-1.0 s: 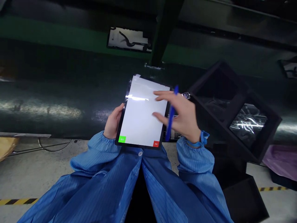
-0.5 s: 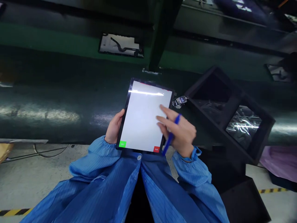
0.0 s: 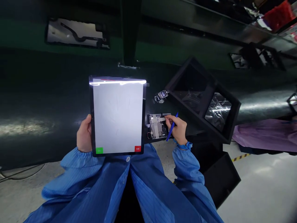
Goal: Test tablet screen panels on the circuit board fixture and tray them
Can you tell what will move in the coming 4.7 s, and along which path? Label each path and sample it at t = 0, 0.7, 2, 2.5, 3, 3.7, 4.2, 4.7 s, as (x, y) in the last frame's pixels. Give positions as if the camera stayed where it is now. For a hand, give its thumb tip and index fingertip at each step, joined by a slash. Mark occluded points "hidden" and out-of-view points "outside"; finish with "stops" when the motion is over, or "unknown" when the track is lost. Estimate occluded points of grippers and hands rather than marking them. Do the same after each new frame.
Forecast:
tablet screen panel: (118, 116) (117, 116) (67, 35) stops
tablet screen panel: (191, 88) (191, 88) (191, 88) (191, 88) (192, 92) (203, 56) (125, 95) (120, 109)
blue pen: (172, 127) (159, 129) (170, 111) (171, 113) (200, 109) (213, 71) (205, 128) (144, 134)
left hand: (90, 117)/(99, 113) (91, 115)/(99, 110) (77, 7)/outside unknown
right hand: (166, 118)/(164, 118) (152, 124)/(154, 123) (167, 102)/(167, 93) (168, 105)/(166, 98) (201, 107)/(207, 101) (221, 55)/(223, 46) (202, 111)/(188, 107) (119, 126)/(129, 131)

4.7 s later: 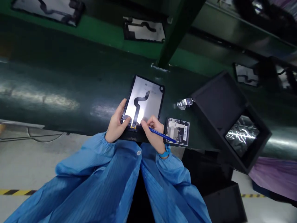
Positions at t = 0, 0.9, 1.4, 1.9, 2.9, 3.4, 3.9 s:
blue pen: (162, 135) (168, 131) (181, 140) (185, 140) (176, 136) (177, 136) (176, 128)
left hand: (133, 118)/(127, 100) (136, 109)/(140, 98) (161, 121)/(161, 125) (163, 131)/(164, 130) (158, 124)/(160, 123) stops
right hand: (142, 122)/(149, 128) (152, 116)/(157, 120) (168, 126)/(167, 129) (168, 138)/(174, 126) (164, 131)/(169, 123) (165, 131)/(170, 123) (168, 123)/(176, 117)

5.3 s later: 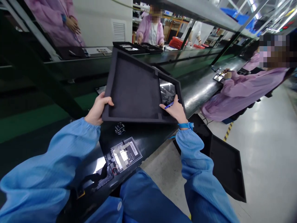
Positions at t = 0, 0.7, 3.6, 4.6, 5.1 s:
tablet screen panel: (168, 94) (176, 84) (142, 121) stops
black foam tray: (145, 90) (114, 104) hidden hidden hidden
black foam tray with two panels: (124, 94) (124, 94) (124, 94) (156, 90) (173, 102)
blue pen: (169, 105) (205, 85) (170, 82) (188, 109) (194, 133)
left hand: (113, 104)/(113, 94) (63, 131)/(59, 121) (92, 123)/(94, 118) (129, 96)/(132, 90) (83, 115)/(82, 99)
right hand: (161, 105)/(178, 95) (189, 85)/(193, 83) (167, 80)/(165, 81) (184, 106)/(187, 107) (188, 128)/(193, 125)

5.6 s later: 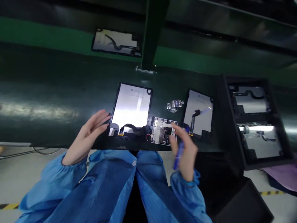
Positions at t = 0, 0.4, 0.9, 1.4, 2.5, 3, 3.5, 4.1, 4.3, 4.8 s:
tablet screen panel: (131, 111) (130, 111) (160, 115) (123, 113) (131, 116) (133, 115) (138, 119) (136, 119) (137, 120) (138, 122)
blue pen: (180, 151) (154, 135) (195, 129) (186, 134) (159, 136) (156, 134) (180, 104) (162, 132) (178, 141) (174, 135)
clear protective film: hidden hidden (160, 115) (123, 113) (131, 115) (132, 114) (137, 117) (135, 113) (136, 122) (134, 118)
left hand: (109, 124)/(107, 111) (105, 106)/(115, 104) (122, 113)/(130, 109) (101, 109)/(113, 106) (109, 110)/(118, 110) (108, 112)/(120, 112) (111, 114)/(126, 117) (112, 113)/(129, 115) unknown
right hand: (176, 136)/(177, 125) (149, 126)/(148, 115) (174, 115)/(173, 102) (175, 122)/(175, 116) (147, 129)/(165, 106) (144, 128)/(165, 108) (170, 92)/(169, 98) (151, 119)/(154, 121) (161, 129)/(161, 130) (155, 121)/(155, 131)

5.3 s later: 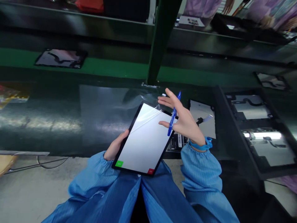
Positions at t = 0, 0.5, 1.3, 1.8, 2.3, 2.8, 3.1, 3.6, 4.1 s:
tablet screen panel: (144, 139) (145, 142) (150, 140) (143, 139) (142, 133) (140, 128) (138, 127) stops
blue pen: (174, 114) (176, 106) (172, 107) (174, 106) (178, 120) (162, 141) (189, 141) (181, 140) (180, 140)
clear protective film: (118, 115) (117, 105) (121, 99) (120, 105) (142, 131) (140, 128) (137, 128) stops
left hand: (132, 130)/(141, 132) (129, 127)/(139, 126) (130, 125)/(145, 126) (128, 124)/(139, 124) (125, 124)/(137, 123) (122, 122)/(133, 122) (118, 125)/(126, 122) (115, 125)/(123, 122) (116, 125)/(124, 123)
right hand: (158, 123)/(165, 89) (167, 98)/(160, 88) (163, 98)/(156, 93) (167, 99)/(160, 90) (160, 117)/(161, 104) (153, 133)/(150, 130) (181, 133)/(179, 131) (176, 132)/(173, 131) (175, 132)/(173, 130)

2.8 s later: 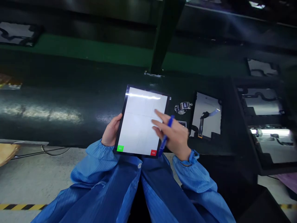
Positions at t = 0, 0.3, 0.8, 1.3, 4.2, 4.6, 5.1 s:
tablet screen panel: (142, 121) (140, 120) (140, 119) (140, 120) (127, 42) stops
tablet screen panel: (207, 117) (207, 117) (207, 117) (207, 117) (207, 117) (208, 122) (236, 133)
blue pen: (166, 136) (194, 137) (185, 135) (184, 135) (226, 155) (231, 147) (280, 170)
left hand: (123, 114)/(135, 114) (119, 117)/(128, 114) (116, 117)/(125, 114) (117, 117)/(125, 115) unknown
right hand: (157, 128)/(153, 124) (185, 128)/(183, 126) (180, 127)/(177, 125) (179, 126)/(176, 125) (228, 147)/(235, 140) (230, 141)/(236, 136) (264, 152)/(280, 141)

